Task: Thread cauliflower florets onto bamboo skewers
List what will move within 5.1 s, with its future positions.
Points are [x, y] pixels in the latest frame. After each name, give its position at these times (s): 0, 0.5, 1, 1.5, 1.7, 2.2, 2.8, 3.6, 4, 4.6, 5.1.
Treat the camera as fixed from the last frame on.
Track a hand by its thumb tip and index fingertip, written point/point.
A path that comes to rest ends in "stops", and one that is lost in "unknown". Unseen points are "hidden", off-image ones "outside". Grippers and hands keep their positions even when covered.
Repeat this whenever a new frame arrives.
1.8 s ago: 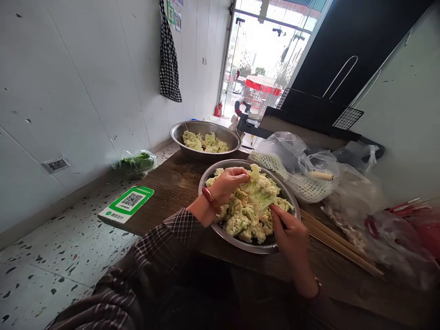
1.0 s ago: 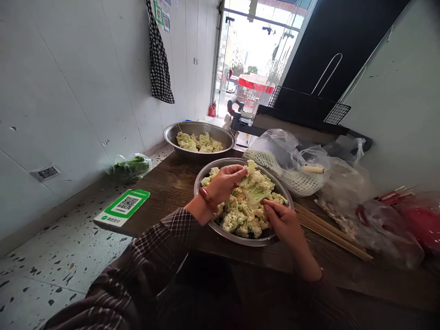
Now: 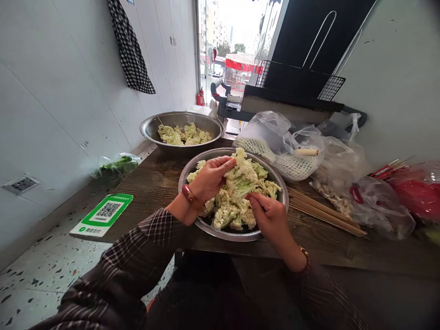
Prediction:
bamboo skewer loaded with cauliflower: [242, 176] [243, 176] [240, 176] [254, 163] [243, 152] [198, 133] [191, 139] [187, 136] [186, 137] [188, 133] [188, 133]
left hand: [240, 161]/[241, 165] [238, 162]/[239, 166] [231, 161]/[233, 169] [194, 149]/[206, 152] [161, 161]/[169, 166] [181, 173]/[183, 178] [178, 173]/[182, 178] [180, 174]/[184, 181] [178, 173]/[182, 180] [175, 170]/[181, 177] [162, 159]/[166, 160]
right hand: [250, 199]/[242, 201] [249, 197]/[243, 199] [244, 204]/[241, 201] [257, 183]/[258, 193] [241, 165]/[244, 172] [195, 135]/[196, 140] [190, 144]/[193, 147] [183, 148]/[187, 150] [185, 145]/[190, 150] [195, 138]/[197, 139] [254, 194]/[249, 191]

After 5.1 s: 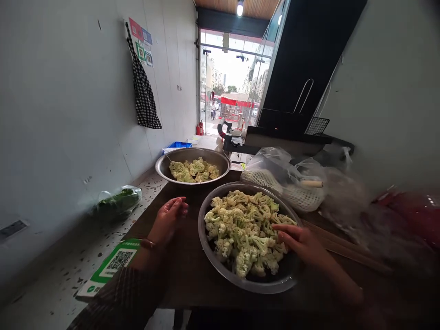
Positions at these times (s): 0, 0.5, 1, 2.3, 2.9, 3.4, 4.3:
thin bamboo skewer: hidden hidden hidden hidden [314, 225] [310, 230] [308, 265]
left hand: [186, 199]/[186, 199] [264, 195]/[259, 196] [294, 200]/[288, 202] [273, 195]/[270, 197] [270, 192]/[269, 195] [271, 210]/[274, 211] [280, 209]/[276, 194]
right hand: [278, 233]/[270, 229] [312, 221]/[303, 216] unknown

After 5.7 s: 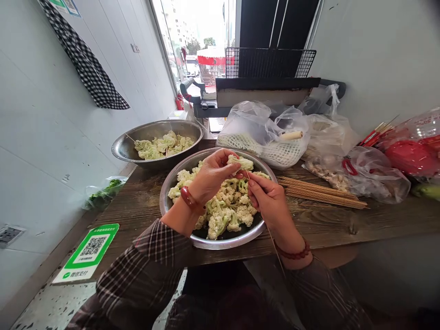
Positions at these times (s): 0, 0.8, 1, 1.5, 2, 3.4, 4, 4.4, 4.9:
thin bamboo skewer: [265, 220] [267, 222] [267, 222] [267, 222] [269, 223] [270, 199] [260, 202] [257, 201] [256, 199]
long-stemmed cauliflower floret: [241, 163] [247, 167] [250, 167] [247, 165] [253, 172] [266, 164] [247, 174] [243, 177] [240, 178]
left hand: [245, 165]/[238, 160] [254, 172]/[248, 165] [256, 173]/[250, 167] [252, 169]/[246, 164] [257, 177]/[251, 172] [241, 187]/[248, 186] [236, 158]/[236, 154] [232, 157]/[229, 156] [233, 155]/[227, 154]
right hand: [248, 181]/[242, 172] [252, 181]/[246, 176] [255, 181]/[248, 178] [252, 179]/[247, 176] [255, 177]/[248, 185] [269, 172]/[261, 176] [249, 179]/[241, 186] [247, 181]/[239, 187] [244, 183]/[237, 187]

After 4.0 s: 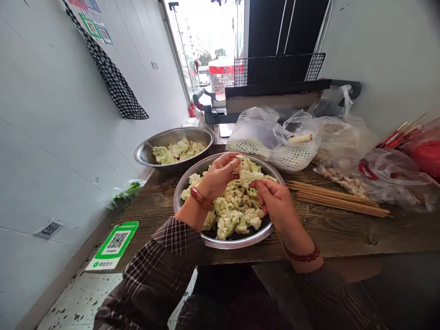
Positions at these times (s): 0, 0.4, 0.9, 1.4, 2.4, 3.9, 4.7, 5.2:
long-stemmed cauliflower floret: [254, 177] [250, 180] [248, 180] [245, 182] [248, 181] [257, 178] [252, 177] [264, 171]
small cauliflower floret: [243, 163] [238, 163] [241, 159] [239, 159] [243, 158] [256, 167] [249, 165] [270, 164]
left hand: [243, 161]/[244, 157] [240, 161]/[237, 160] [240, 159]/[234, 157] [237, 158]/[232, 157] [240, 161]/[235, 159] [250, 172]/[248, 171] [246, 159]/[242, 170] [251, 164]/[254, 169]
right hand: [256, 182]/[249, 188] [254, 183]/[247, 189] [251, 185]/[245, 190] [249, 186]/[243, 192] [252, 186]/[246, 191] [256, 182]/[251, 188] [253, 185]/[246, 187] [268, 176]/[262, 180]

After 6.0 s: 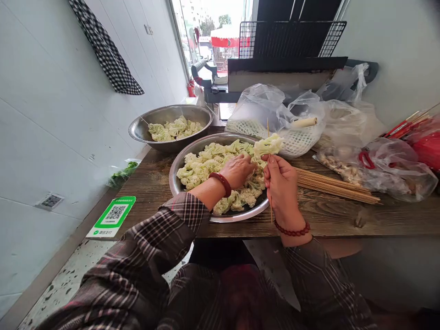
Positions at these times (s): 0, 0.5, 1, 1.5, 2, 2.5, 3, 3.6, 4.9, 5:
thin bamboo skewer: [269, 174] [257, 175] [253, 176] stops
long-stemmed cauliflower floret: [265, 148] [247, 155] [241, 161] stops
small cauliflower floret: [274, 142] [252, 148] [247, 154] stops
green-stemmed cauliflower floret: hidden [233, 136] [224, 129] [222, 128] [221, 127] [220, 128] [222, 129] [226, 130] stops
left hand: [249, 176]/[254, 174] [232, 138]/[231, 127] [226, 131]/[217, 121] [224, 131]/[216, 121] [227, 132]/[218, 119] [224, 132]/[216, 120] [231, 135]/[221, 120] [233, 133]/[227, 121] [229, 130]/[219, 127] [230, 131]/[220, 128]
right hand: [269, 156]/[261, 159] [251, 162]/[245, 169] [246, 165]/[242, 172] [245, 166]/[241, 173] stops

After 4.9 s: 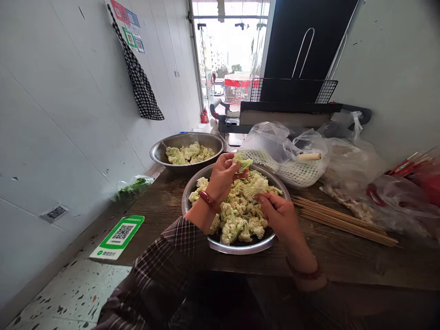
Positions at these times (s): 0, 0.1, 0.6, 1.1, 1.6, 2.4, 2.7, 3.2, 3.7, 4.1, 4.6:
thin bamboo skewer: [265, 206] [265, 206] [266, 206] [267, 205] [272, 206] [269, 206] [269, 211] [282, 207] [280, 206] [278, 205] [265, 206]
long-stemmed cauliflower floret: [254, 191] [254, 191] [257, 190] [258, 189] [264, 188] [260, 191] [262, 192] [278, 182] [276, 182] [272, 182] [256, 189]
small cauliflower floret: [261, 184] [260, 184] [263, 184] [264, 183] [271, 181] [266, 184] [268, 185] [285, 177] [283, 177] [280, 178] [262, 183]
green-stemmed cauliflower floret: [242, 162] [243, 162] [246, 162] [247, 164] [258, 173] [256, 177] [260, 180] [275, 170] [273, 171] [270, 171] [251, 179]
pale cauliflower floret: hidden hidden hidden hidden hidden hidden hidden hidden hidden [245, 173] [244, 161]
left hand: [246, 161]/[236, 158] [247, 162]/[236, 158] [252, 166]/[242, 161] [253, 168]/[246, 164] [261, 177]/[255, 171] [258, 174]/[253, 177] [262, 178]/[258, 181] [251, 178]/[253, 178] [246, 192]/[248, 197] [246, 170]/[245, 170] [243, 163]/[238, 159]
right hand: [259, 197]/[252, 200] [259, 197]/[252, 200] [261, 196]/[254, 199] [263, 195]/[256, 199] [269, 192]/[263, 198] [264, 194]/[258, 201] [265, 196]/[260, 201] [282, 188]/[277, 193] [279, 189]/[273, 192] [276, 190]/[270, 193] [261, 195]/[255, 202]

